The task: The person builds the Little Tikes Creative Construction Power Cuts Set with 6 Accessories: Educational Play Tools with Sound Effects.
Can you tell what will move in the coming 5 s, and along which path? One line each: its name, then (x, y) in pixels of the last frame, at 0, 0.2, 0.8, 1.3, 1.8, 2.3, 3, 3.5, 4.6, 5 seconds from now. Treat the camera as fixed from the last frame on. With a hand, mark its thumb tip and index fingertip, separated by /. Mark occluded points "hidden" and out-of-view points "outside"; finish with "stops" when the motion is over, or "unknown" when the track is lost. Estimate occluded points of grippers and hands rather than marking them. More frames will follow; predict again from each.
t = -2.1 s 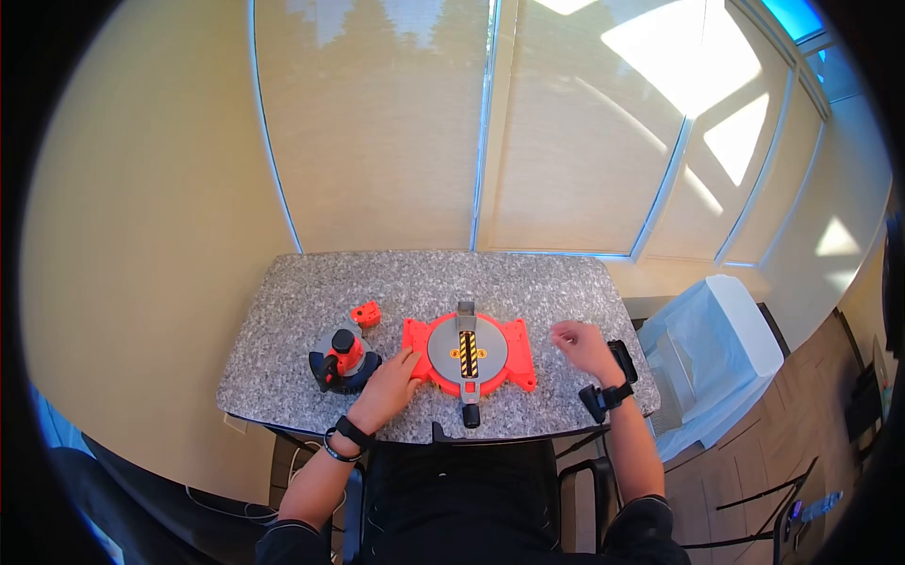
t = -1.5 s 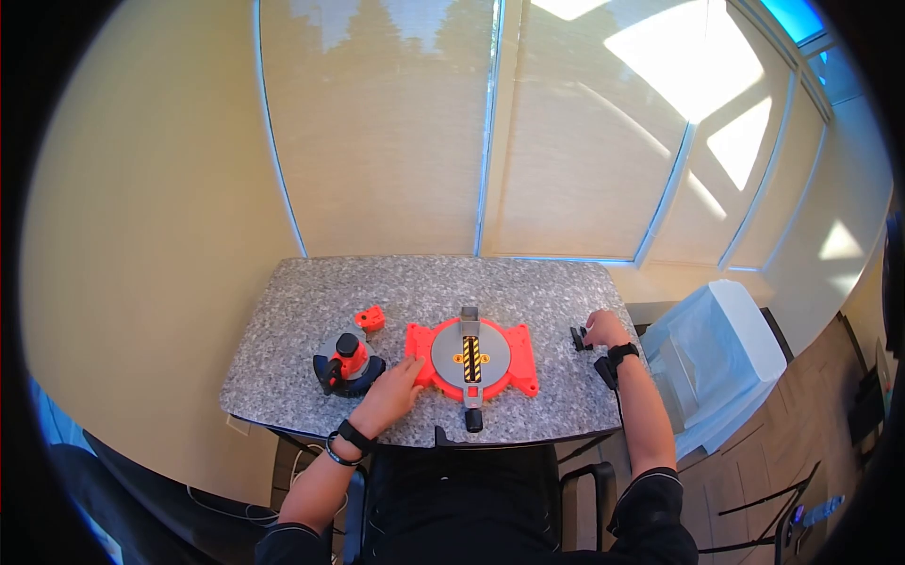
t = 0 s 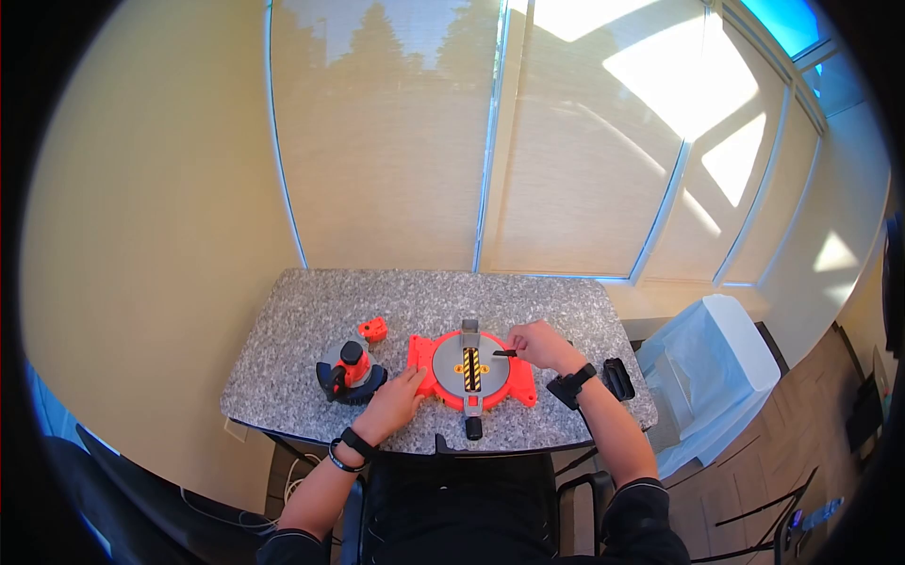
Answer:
small black saw fence piece: hidden hidden hidden hidden hidden hidden (573, 354) (572, 352) (483, 385) (456, 359)
left hand: (422, 396)/(423, 366) (422, 396)/(423, 367) (421, 396)/(423, 367) (421, 396)/(424, 366) (422, 395)/(424, 365) (432, 401)/(432, 378) (447, 401)/(448, 389) (449, 394)/(449, 386) (471, 391)/(475, 379) (446, 362)/(449, 353)
right hand: (520, 348)/(512, 343) (519, 347)/(511, 343) (516, 349)/(511, 344) (516, 350)/(513, 345) (516, 351)/(513, 345) (532, 345)/(528, 337) (566, 344)/(576, 335) (570, 347)/(573, 338) (496, 383)/(498, 373) (503, 374)/(506, 367)

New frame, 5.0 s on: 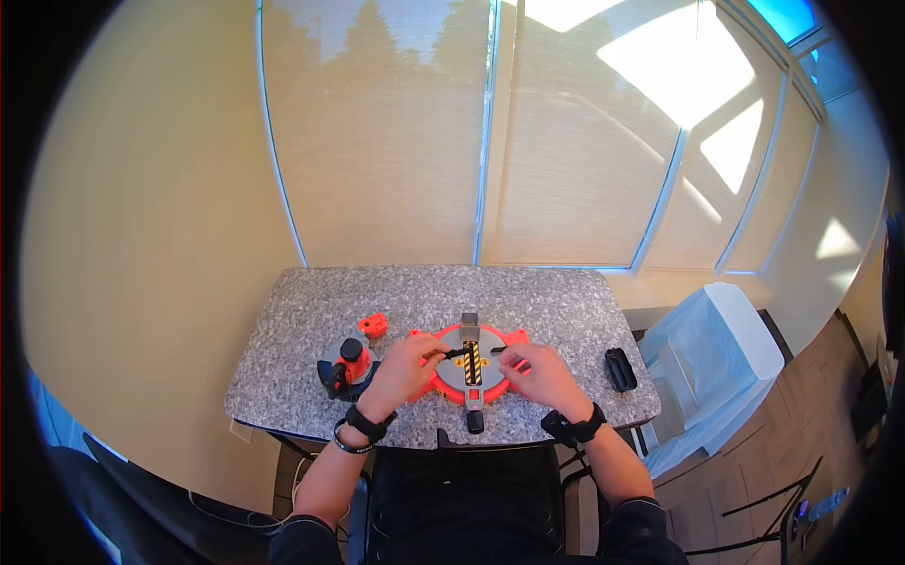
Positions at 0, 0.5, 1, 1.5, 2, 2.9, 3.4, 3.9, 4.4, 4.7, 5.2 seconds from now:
small black saw fence piece: (454, 353) (439, 342) (438, 348) stops
left hand: (444, 356)/(447, 347) (428, 338)/(432, 333) (425, 342)/(431, 339) (425, 342)/(430, 339) (425, 341)/(432, 340) (432, 363)/(435, 335) (309, 327)/(313, 318) (319, 346)/(319, 345) (328, 354)/(331, 361) (327, 354)/(331, 362) (322, 349)/(328, 355)
right hand: (502, 367)/(505, 359) (517, 382)/(522, 372) (517, 384)/(521, 374) (517, 384)/(521, 376) (515, 385)/(520, 377) (513, 385)/(519, 376) (513, 384)/(519, 375) (514, 384)/(521, 375) (513, 384)/(520, 376) (513, 385)/(520, 376) (506, 364)/(510, 352)

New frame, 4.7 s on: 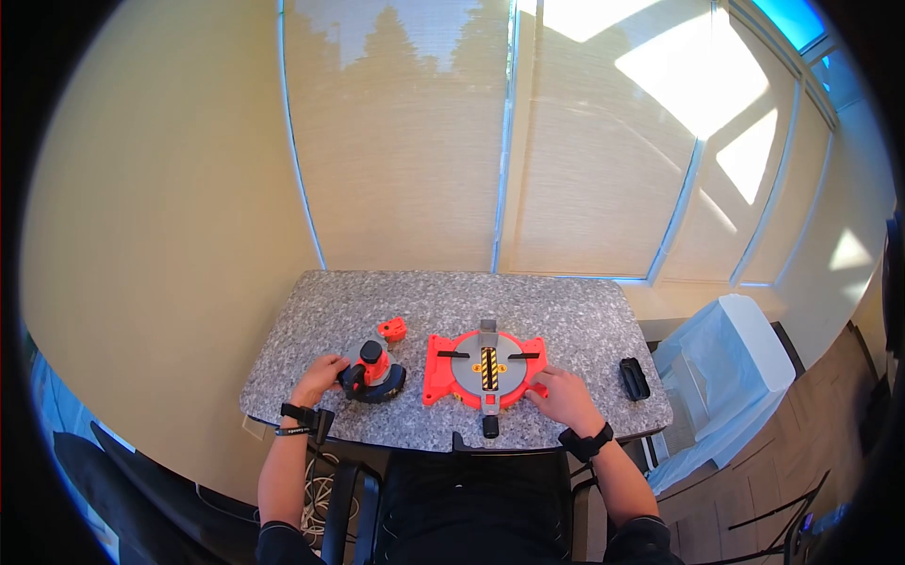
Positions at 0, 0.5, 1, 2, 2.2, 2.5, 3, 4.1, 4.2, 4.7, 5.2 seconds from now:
orange and black toy saw arm with blade: (373, 364) (374, 363) (421, 367) (469, 356) (476, 338) (495, 303) (506, 289) (503, 306) (504, 308) (504, 318) (504, 322)
left hand: (346, 356)/(350, 364) (342, 351)/(347, 357) (387, 357)/(384, 352) (440, 335)/(432, 323) (434, 324)/(434, 311) (442, 349)/(438, 333) (449, 387)/(440, 362) (447, 388)/(439, 367) stops
right hand: (529, 391)/(536, 382) (523, 370)/(528, 359) (471, 348)/(459, 318) (491, 341)/(482, 311) (497, 332)/(491, 301) (500, 314)/(499, 292) (495, 309)/(493, 292) (495, 328)/(489, 313) (494, 327)/(487, 311) stops

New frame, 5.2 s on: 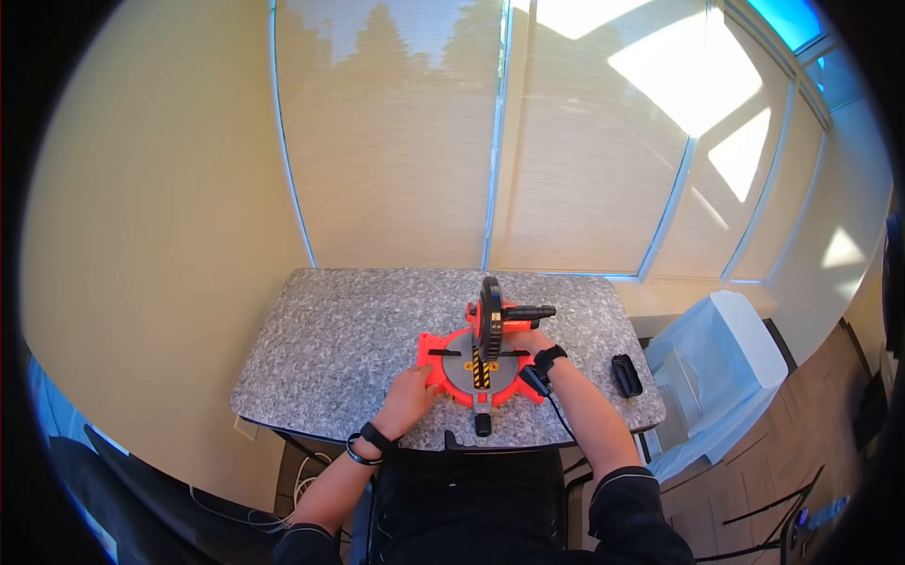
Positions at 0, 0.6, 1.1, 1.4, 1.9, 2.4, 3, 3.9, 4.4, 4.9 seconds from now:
orange and black toy saw arm with blade: (495, 319) (494, 317) (494, 317) (494, 317) (495, 320) (493, 341) (492, 352) (492, 351) (493, 337) (494, 326)
right hand: (481, 322)/(474, 304) (483, 322)/(476, 310) (517, 332)/(524, 291) (525, 336)/(524, 286) (529, 323)/(530, 310) (529, 363)/(526, 353) (520, 384)/(521, 377) (521, 385)/(520, 378) (532, 371)/(531, 358) (532, 366)/(530, 348)

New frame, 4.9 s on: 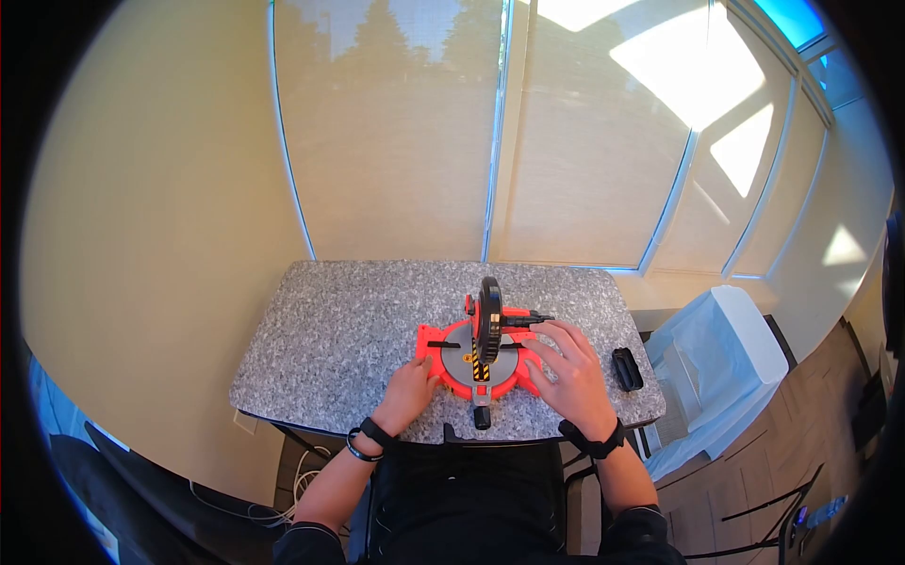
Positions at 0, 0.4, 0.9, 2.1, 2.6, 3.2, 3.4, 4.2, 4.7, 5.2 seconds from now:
orange and black toy saw arm with blade: (493, 318) (493, 318) (493, 328) (492, 345) (492, 341) (494, 318) stops
right hand: (532, 359)/(530, 340) (529, 353)/(528, 325) (524, 360)/(524, 332) (513, 385)/(516, 379) (518, 387)/(516, 373) (524, 384)/(521, 373) (530, 381)/(528, 371) (592, 373)/(606, 352) (613, 383)/(629, 358) (622, 382)/(629, 369)

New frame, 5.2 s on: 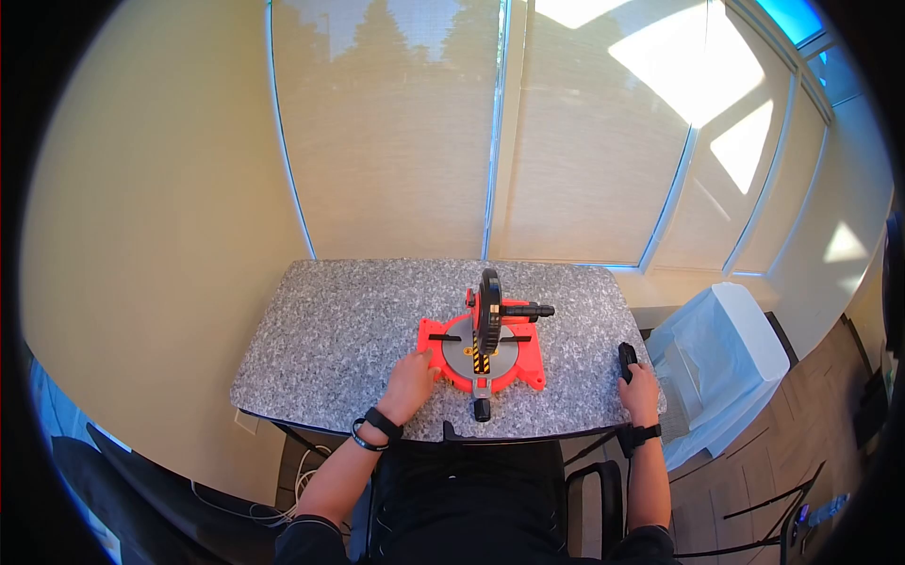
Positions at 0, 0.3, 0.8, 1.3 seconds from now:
black oblong plastic saw attachment: (628, 362) (627, 360) (626, 343) (577, 302)
left hand: (438, 367)/(430, 354) (439, 365)/(430, 353) (438, 364)/(429, 349) (445, 341)/(440, 319)
right hand: (622, 379)/(629, 366) (622, 377)/(631, 360) (627, 365)/(639, 335) (608, 348)/(612, 306)

